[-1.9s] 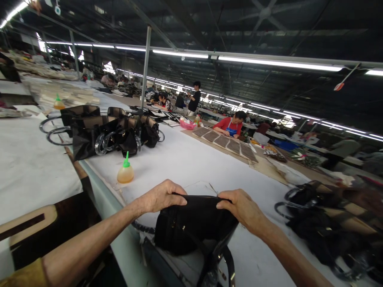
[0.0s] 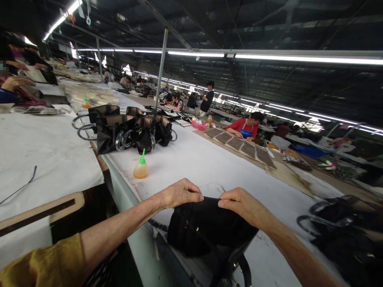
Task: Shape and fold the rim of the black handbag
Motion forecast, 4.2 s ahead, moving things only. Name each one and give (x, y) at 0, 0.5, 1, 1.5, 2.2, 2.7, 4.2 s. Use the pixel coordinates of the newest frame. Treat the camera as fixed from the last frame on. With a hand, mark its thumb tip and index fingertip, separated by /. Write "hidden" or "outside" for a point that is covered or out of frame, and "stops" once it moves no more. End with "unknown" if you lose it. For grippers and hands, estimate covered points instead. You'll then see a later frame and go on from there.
black handbag: (209, 231) (210, 232) (209, 234) (209, 234) (208, 229) (220, 243) (217, 242)
left hand: (205, 199)/(201, 205) (206, 201)/(202, 207) (206, 202)/(201, 208) (197, 200)/(197, 204) (198, 197)/(193, 204) (200, 214)/(197, 225) (229, 201)/(225, 200)
right hand: (220, 204)/(228, 213) (215, 203)/(225, 211) (213, 204)/(222, 212) (211, 202)/(220, 212) (243, 203)/(241, 201) unknown

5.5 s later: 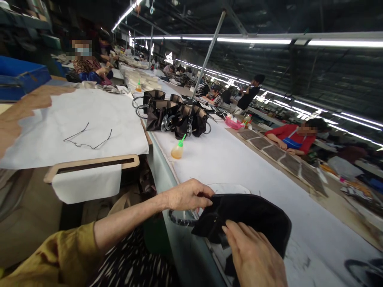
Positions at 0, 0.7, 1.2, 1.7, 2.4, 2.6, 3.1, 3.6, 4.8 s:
black handbag: (242, 223) (235, 213) (234, 213) (247, 218) (256, 224) (251, 223) (246, 237) (272, 249) (257, 250)
left hand: (213, 206)/(213, 210) (208, 202)/(206, 205) (208, 205)/(208, 207) (211, 209)/(218, 212) (211, 215)/(217, 221) (225, 222)/(224, 221) (267, 222)/(256, 206) (254, 196)/(254, 203) (259, 200)/(246, 203)
right hand: (230, 230)/(225, 227) (241, 229)/(232, 221) unknown

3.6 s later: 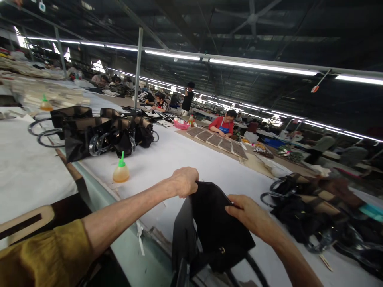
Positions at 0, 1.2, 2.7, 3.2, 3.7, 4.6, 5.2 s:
black handbag: (209, 227) (202, 235) hidden (216, 205) (188, 217) (197, 217) (202, 221)
left hand: (189, 190)/(191, 195) (195, 191)/(189, 198) (185, 212)/(181, 195) (176, 184)/(189, 178) (172, 182)/(173, 183) (176, 180)/(189, 182) (195, 188)/(194, 188)
right hand: (228, 210)/(232, 216) (221, 216)/(226, 227) unknown

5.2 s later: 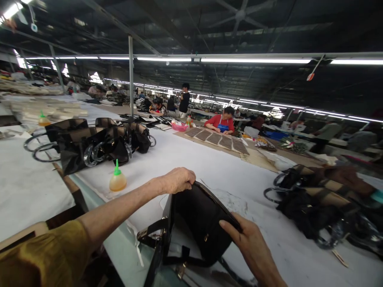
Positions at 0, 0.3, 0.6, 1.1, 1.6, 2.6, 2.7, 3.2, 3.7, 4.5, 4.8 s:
left hand: (190, 190)/(189, 191) (189, 189)/(187, 188) (190, 188)/(185, 186) (184, 187)/(183, 186) (190, 189)/(183, 185) (191, 187)/(186, 183) (191, 187)/(187, 184) (190, 186)/(187, 184) (190, 186)/(187, 184) (189, 187)/(187, 183) (175, 198)/(182, 182)
right hand: (223, 220)/(225, 226) (225, 218)/(226, 221) (222, 214)/(224, 207) (222, 211)/(218, 215) (229, 210)/(222, 215) (228, 205)/(229, 216) (228, 205)/(228, 210) (219, 201)/(221, 200) (217, 195)/(220, 202) (198, 185)/(199, 189) (197, 185)/(199, 192)

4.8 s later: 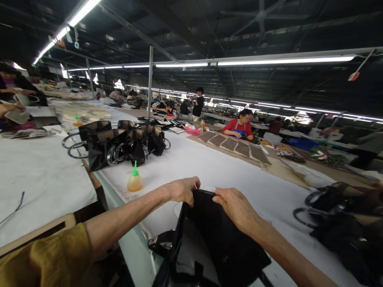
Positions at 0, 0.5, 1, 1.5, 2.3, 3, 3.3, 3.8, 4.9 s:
black handbag: (215, 239) (209, 242) (207, 245) (207, 244) (207, 246) (203, 236) (202, 233) (201, 234) (191, 235)
left hand: (193, 208)/(200, 191) (198, 203)/(200, 204) (200, 201)/(198, 204) (200, 204)/(203, 203) (205, 196)/(202, 197) (195, 200)/(196, 196) (193, 198)/(196, 195) (194, 195)/(195, 195) (174, 209)/(184, 199)
right hand: (217, 197)/(220, 205) (223, 205)/(229, 216) (217, 208)/(217, 205) (213, 199)/(222, 212) (229, 233)/(235, 231) (227, 218)/(238, 240) (225, 218)/(236, 239) (226, 219)/(237, 239) (196, 198)/(202, 206)

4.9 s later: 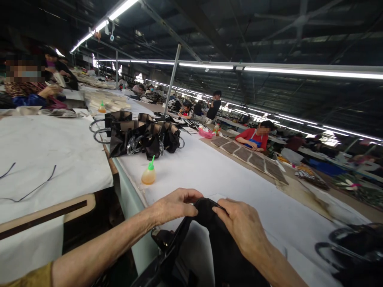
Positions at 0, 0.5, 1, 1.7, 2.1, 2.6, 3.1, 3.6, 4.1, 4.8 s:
black handbag: (212, 247) (215, 264) outside (232, 265) (235, 261) (233, 257) (234, 256) (233, 254) (227, 251) (220, 246)
left hand: (199, 216)/(208, 207) outside/(222, 267) unknown
right hand: (218, 208)/(223, 218) (248, 255)/(237, 252) outside/(245, 283) (255, 238)/(254, 242) (266, 238)/(259, 238) (258, 235)/(252, 230) (259, 234)/(251, 229) (259, 238)/(255, 241) (239, 213)/(247, 225) (234, 207)/(236, 217)

